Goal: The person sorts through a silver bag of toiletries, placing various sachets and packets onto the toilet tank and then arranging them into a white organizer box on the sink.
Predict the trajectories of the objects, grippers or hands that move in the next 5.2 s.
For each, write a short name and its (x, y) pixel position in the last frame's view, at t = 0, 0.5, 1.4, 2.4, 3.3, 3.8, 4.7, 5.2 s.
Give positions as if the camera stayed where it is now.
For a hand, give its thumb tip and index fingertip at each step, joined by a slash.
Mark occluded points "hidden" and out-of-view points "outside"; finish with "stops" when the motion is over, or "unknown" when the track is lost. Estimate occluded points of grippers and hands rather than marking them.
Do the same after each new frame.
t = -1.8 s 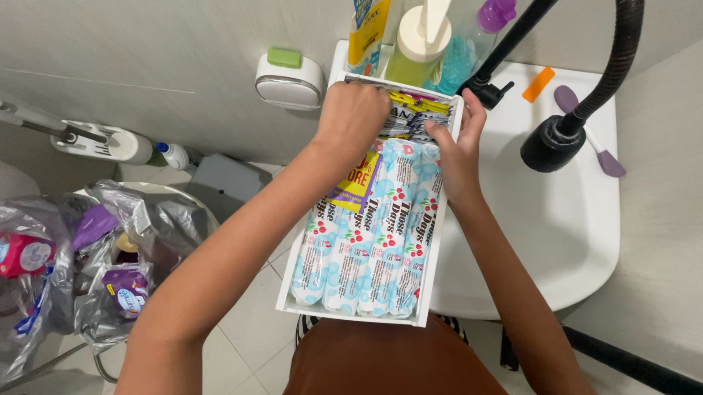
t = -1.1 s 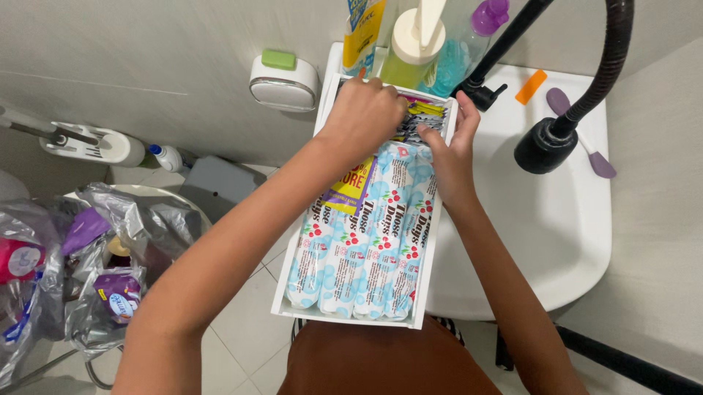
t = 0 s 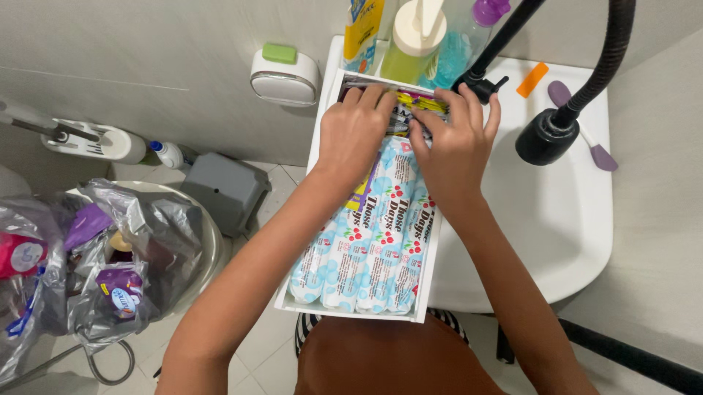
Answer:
yellow and purple sachet: (358, 192) (358, 192) (358, 192) (358, 192) (358, 192) (367, 154) (466, 84) (469, 84)
bunch of silver and yellow sachets: (409, 111) (406, 111) (416, 115) (414, 115) (409, 116) (409, 116) (438, 118) (436, 120)
left hand: (379, 116)/(389, 93) (375, 117)/(378, 106) (396, 92)/(374, 112) (407, 90)/(396, 104) (369, 164)/(376, 138) (360, 148)/(370, 124) (442, 93)/(443, 80) (441, 93)/(439, 81)
right hand: (414, 125)/(418, 113) (413, 128)/(419, 115) (457, 124)/(452, 107) (462, 118)/(459, 103) (459, 131)/(466, 116) (468, 148)/(478, 123) (408, 148)/(440, 117) (408, 142)/(439, 119)

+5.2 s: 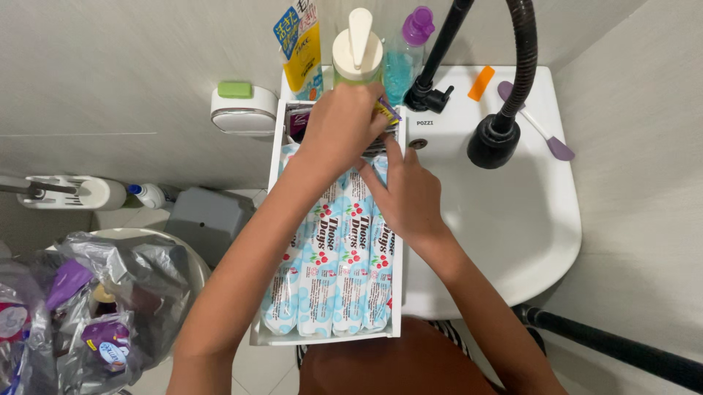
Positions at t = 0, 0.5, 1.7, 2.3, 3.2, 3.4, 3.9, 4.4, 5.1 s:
left hand: (380, 115)/(377, 103) (378, 113)/(375, 108) (374, 104)/(375, 98) (382, 110)/(387, 101) (373, 103)/(375, 98) (376, 106)/(375, 102) (376, 116)/(374, 111) (370, 110)/(372, 95) (372, 99)/(375, 94)
right hand: (358, 164)/(385, 137) (359, 168)/(386, 134) (361, 142)/(388, 117) (366, 148)/(389, 117) (364, 147)/(388, 115) (366, 146)/(387, 119) (363, 149)/(379, 132) (363, 152)/(383, 119) (362, 150)/(382, 125)

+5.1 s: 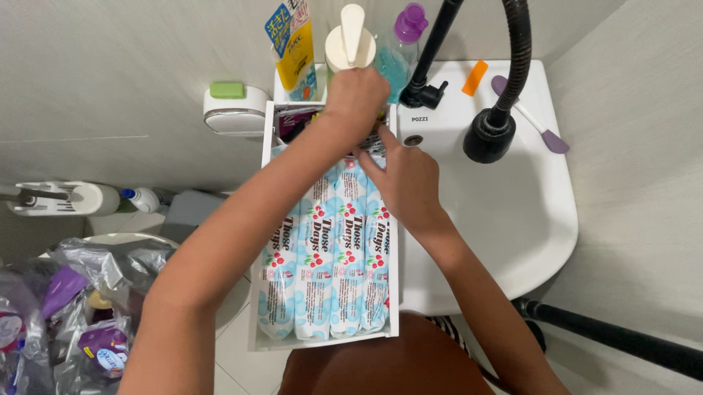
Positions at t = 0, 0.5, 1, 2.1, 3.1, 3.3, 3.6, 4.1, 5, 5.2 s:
bunch of silver and yellow sachets: (371, 142) (367, 144) (368, 145) (370, 145) (363, 140) (363, 141) (364, 141) (363, 145) (339, 131) (339, 131)
left hand: (367, 100)/(370, 96) (376, 104)/(376, 100) (372, 106)/(373, 106) (374, 111)/(375, 109) (363, 108)/(363, 104) (364, 114)/(365, 109) (360, 115)/(362, 111) (379, 115)/(385, 111) (269, 191)/(254, 152) (266, 176)/(232, 131)
right hand: (358, 152)/(377, 127) (355, 153)/(373, 126) (358, 151)/(376, 132) (359, 152)/(376, 137) (358, 155)/(375, 131) (358, 154)/(375, 133) (359, 154)/(377, 130) (359, 158)/(375, 132) (375, 166)/(370, 139) (368, 163)/(381, 129)

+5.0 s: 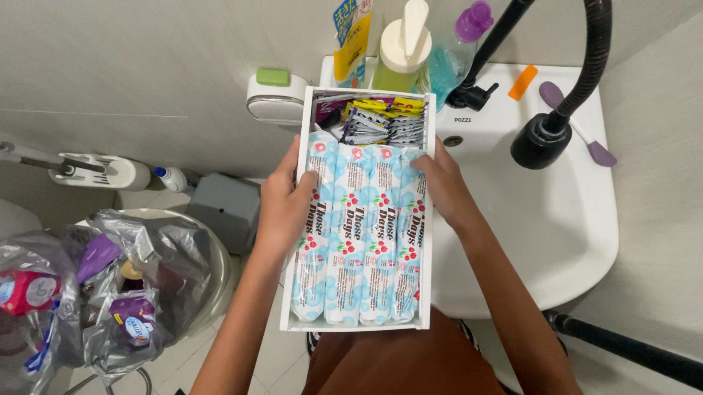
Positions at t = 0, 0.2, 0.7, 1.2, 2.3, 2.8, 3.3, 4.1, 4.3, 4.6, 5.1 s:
white organizer box: (362, 208) (359, 207) (365, 212) (365, 212) (372, 214) (380, 218) (380, 215) (377, 212) (377, 212) (365, 220) (370, 222)
bunch of silver and yellow sachets: (384, 122) (384, 122) (386, 124) (391, 124) (407, 131) (414, 130) (413, 128) (414, 128) (414, 128) (396, 136) (396, 136)
left hand: (310, 176)/(297, 136) (311, 161)/(284, 113) (352, 139)/(359, 110) (353, 126)/(354, 112) (399, 103)/(395, 123) (413, 99)/(413, 123) (410, 98)/(413, 122) (420, 119)/(411, 132) (414, 122)/(404, 141) (388, 170)/(339, 123) (340, 230)/(312, 173)
right hand: (417, 160)/(412, 132) (409, 156)/(424, 122) (410, 132)/(414, 110) (385, 160)/(385, 147) (442, 148)/(446, 118) (457, 149)/(454, 121) (461, 147)/(458, 121) (427, 154)/(441, 112) (426, 155)/(443, 110) (434, 162)/(442, 132) (411, 197)/(447, 155)

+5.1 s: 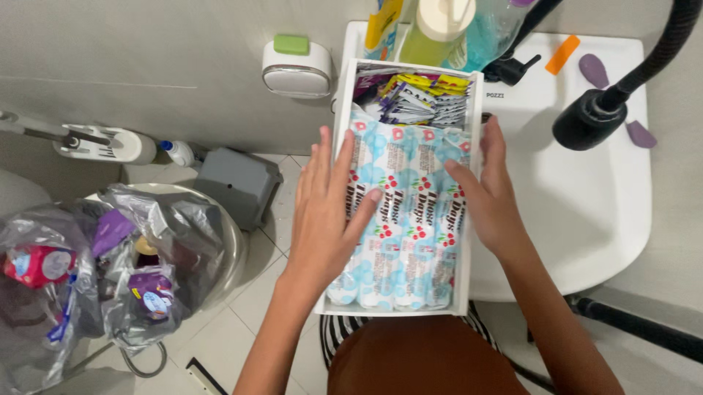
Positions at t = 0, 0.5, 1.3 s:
white organizer box: (404, 189) (393, 203) (431, 241)
left hand: (378, 195)/(348, 134) (357, 235)/(328, 178) (402, 331)/(374, 298)
right hand: (450, 161)/(488, 115) (392, 251)/(436, 185) (457, 353)/(473, 284)

